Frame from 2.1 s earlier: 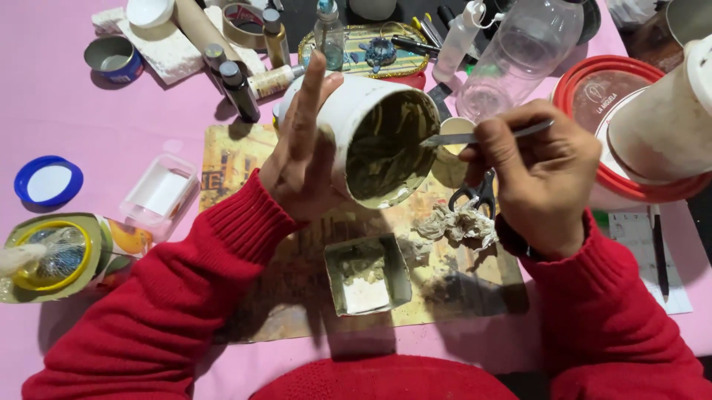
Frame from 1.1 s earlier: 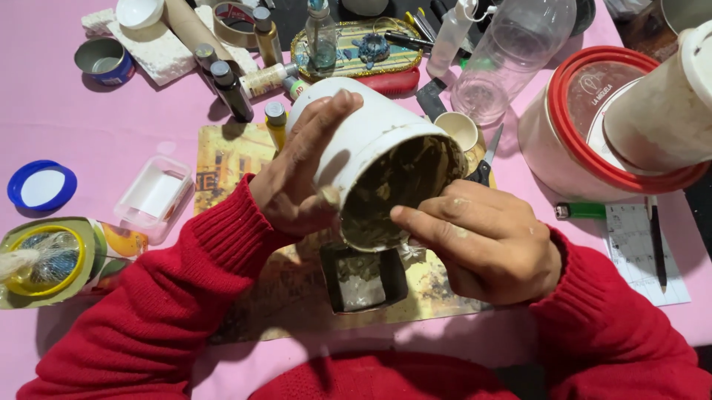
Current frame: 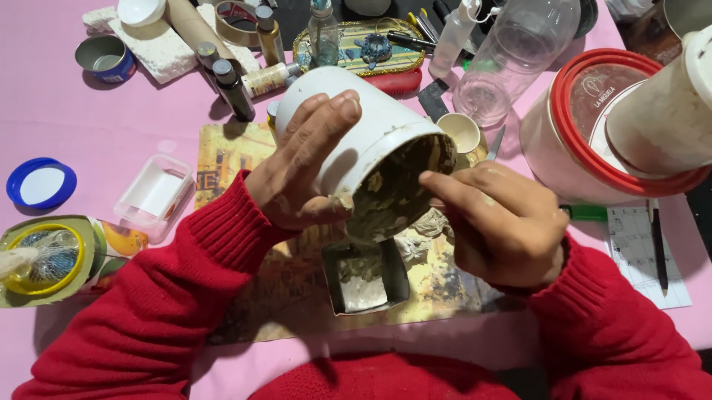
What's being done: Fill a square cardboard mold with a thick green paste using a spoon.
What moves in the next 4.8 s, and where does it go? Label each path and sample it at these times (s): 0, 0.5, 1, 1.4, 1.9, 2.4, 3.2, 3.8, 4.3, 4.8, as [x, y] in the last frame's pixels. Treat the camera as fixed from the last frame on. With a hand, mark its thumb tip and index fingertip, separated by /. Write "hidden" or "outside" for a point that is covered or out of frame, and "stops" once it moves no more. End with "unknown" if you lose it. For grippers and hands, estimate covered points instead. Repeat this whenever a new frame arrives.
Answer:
white cylindrical paste tub: [366, 152] [347, 121] [363, 128] [372, 153] stops
metal spoon: [421, 178] [425, 162] [453, 106] [472, 113] [474, 178] [475, 206] [444, 271] [440, 281] [425, 294] [433, 297]
left hand: [342, 213]/[340, 111] [340, 158]/[302, 75] [359, 185]/[297, 68] [372, 213]/[309, 91] [336, 288]/[329, 208] [343, 327]/[333, 193] [339, 330]/[326, 192] [336, 330]/[328, 192] [340, 326]/[333, 195] [342, 324]/[335, 196]
right hand: [442, 195]/[432, 175] [468, 156]/[447, 155] [548, 89]/[528, 95] [561, 83]/[539, 92] [547, 125]/[517, 141] [547, 145]/[519, 170] [572, 293]/[534, 278] [504, 334]/[482, 303] [485, 339]/[471, 312] [486, 345]/[477, 313]

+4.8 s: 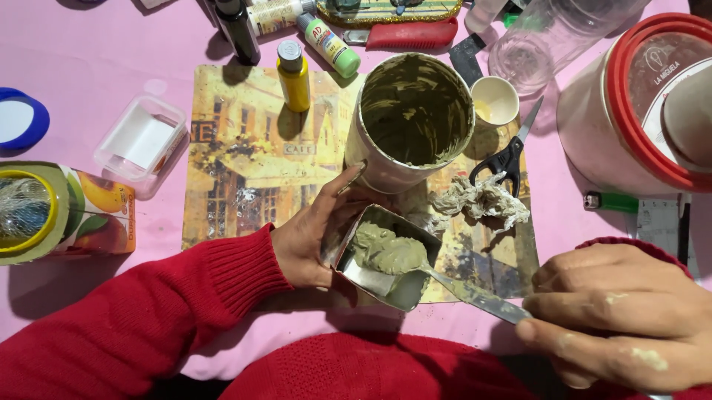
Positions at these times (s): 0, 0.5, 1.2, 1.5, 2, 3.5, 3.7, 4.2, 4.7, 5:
metal spoon: [473, 296] [469, 290] [466, 286] [448, 283] [436, 290] [463, 285] [469, 282] [491, 291] [458, 288] [453, 291]
right hand: [534, 357]/[526, 320] [528, 353]/[518, 313] [512, 344]/[512, 310] [489, 345]/[494, 307] [482, 336]/[474, 307] [548, 347]/[523, 311] [546, 344]/[531, 309] [569, 357]/[544, 326] [519, 348]/[512, 310] [509, 348]/[504, 312]

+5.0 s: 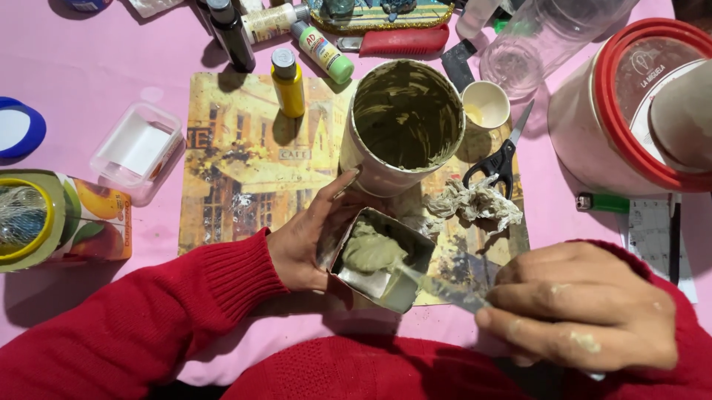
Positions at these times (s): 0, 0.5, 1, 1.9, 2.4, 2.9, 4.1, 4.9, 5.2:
metal spoon: [445, 290] [450, 291] [455, 301] [440, 298] [445, 283] [439, 286] [441, 296] [454, 296] [532, 248]
square cardboard mold: [380, 260] [380, 260] [380, 259] [381, 259] [381, 262] [382, 260] [392, 266] [393, 267] [398, 256]
left hand: [348, 305]/[354, 171] [347, 305]/[354, 172] [347, 305]/[352, 172] [350, 307]/[355, 172] [347, 304]/[353, 173] [353, 306]/[354, 172] [378, 322]/[343, 208] [371, 330]/[352, 215] [354, 336]/[345, 189]
right hand: [499, 344]/[494, 308] [512, 341]/[503, 306] [505, 344]/[501, 309] [488, 348]/[484, 312] [486, 336]/[489, 301] [470, 330]/[483, 306] [468, 346]/[482, 319] [495, 353]/[500, 321] [699, 220]/[663, 220]

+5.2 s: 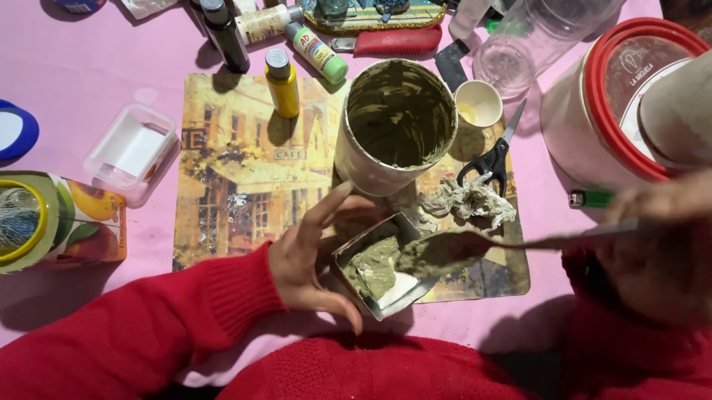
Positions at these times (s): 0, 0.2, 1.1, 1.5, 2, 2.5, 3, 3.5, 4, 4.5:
white cylindrical paste tub: [395, 126] [395, 126] [401, 121] [405, 94] [398, 94] [391, 88] [383, 82] [371, 60] [373, 66] [384, 84]
metal spoon: [528, 243] [552, 188] [484, 95] [509, 79] [509, 96] [477, 123] [494, 128] [488, 126] [466, 134] [458, 133]
left hand: [351, 335]/[340, 187] [362, 312]/[361, 184] [392, 202]/[333, 59] [397, 167]/[353, 35] [398, 164]/[373, 53] [389, 155]/[365, 85] [366, 144]/[352, 98] [358, 139]/[348, 89] [353, 136]/[355, 96] [358, 141]/[362, 114]
right hand: [694, 213]/[658, 214] [683, 110]/[643, 144] [578, 47]/[560, 68] [553, 77]/[539, 86] [561, 90]/[545, 92] [531, 128]/[532, 112] [550, 129]/[543, 120] [544, 124]/[527, 118] [505, 129]/[487, 127] [473, 138]/[473, 120]

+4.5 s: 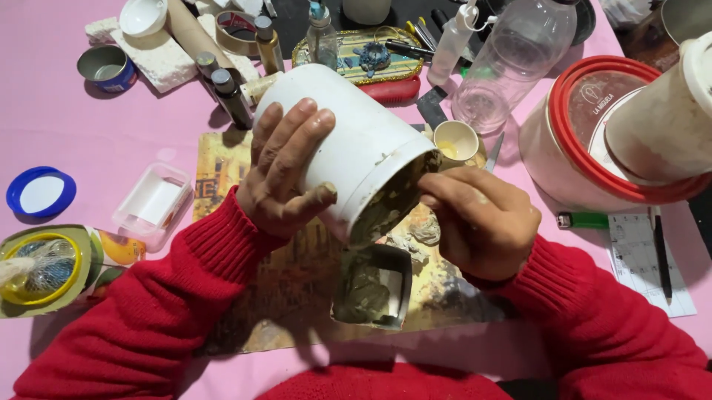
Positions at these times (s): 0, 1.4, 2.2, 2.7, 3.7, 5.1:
white cylindrical paste tub: [348, 153] [334, 144] [324, 131] [346, 153] [367, 161] [368, 150]
metal spoon: [421, 184] [433, 176] [460, 150] [399, 207] [396, 169] [397, 155]
left hand: [338, 197]/[330, 180] [305, 197]/[289, 167] [329, 183]/[244, 144] [339, 198]/[292, 162] [360, 224]/[325, 96] [359, 165]/[306, 123]
right hand: [434, 188]/[431, 173] [477, 172]/[466, 167] [516, 158]/[487, 147] [405, 224]/[412, 195] [418, 203]/[404, 185] [439, 175]/[416, 150]

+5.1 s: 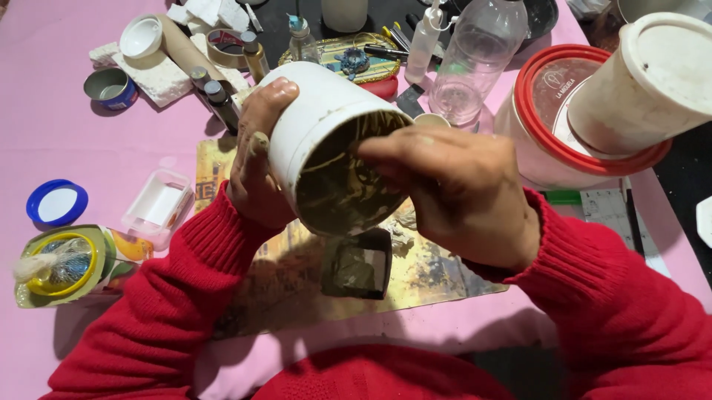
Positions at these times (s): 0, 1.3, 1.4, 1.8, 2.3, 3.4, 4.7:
white cylindrical paste tub: [336, 148] [339, 151] [336, 150] [336, 148] [332, 126] [352, 156] [352, 156]
metal spoon: [356, 150] [380, 180] [380, 176] [386, 191] [387, 162] [473, 216] [411, 305]
square cardboard mold: [356, 264] [356, 264] [356, 264] [356, 264] [356, 264] [356, 264] [326, 288]
left hand: [331, 164]/[264, 124] [350, 191]/[277, 152] [348, 189]/[277, 151] [343, 189]/[286, 157] [350, 160]/[309, 140] [332, 223]/[268, 146] [361, 348]/[298, 241]
right hand: [400, 167]/[371, 144] [428, 191]/[398, 172] [419, 193]/[395, 176] [411, 197]/[402, 180] [409, 155]/[397, 150] [558, 199]/[525, 199] [466, 340]/[457, 319]

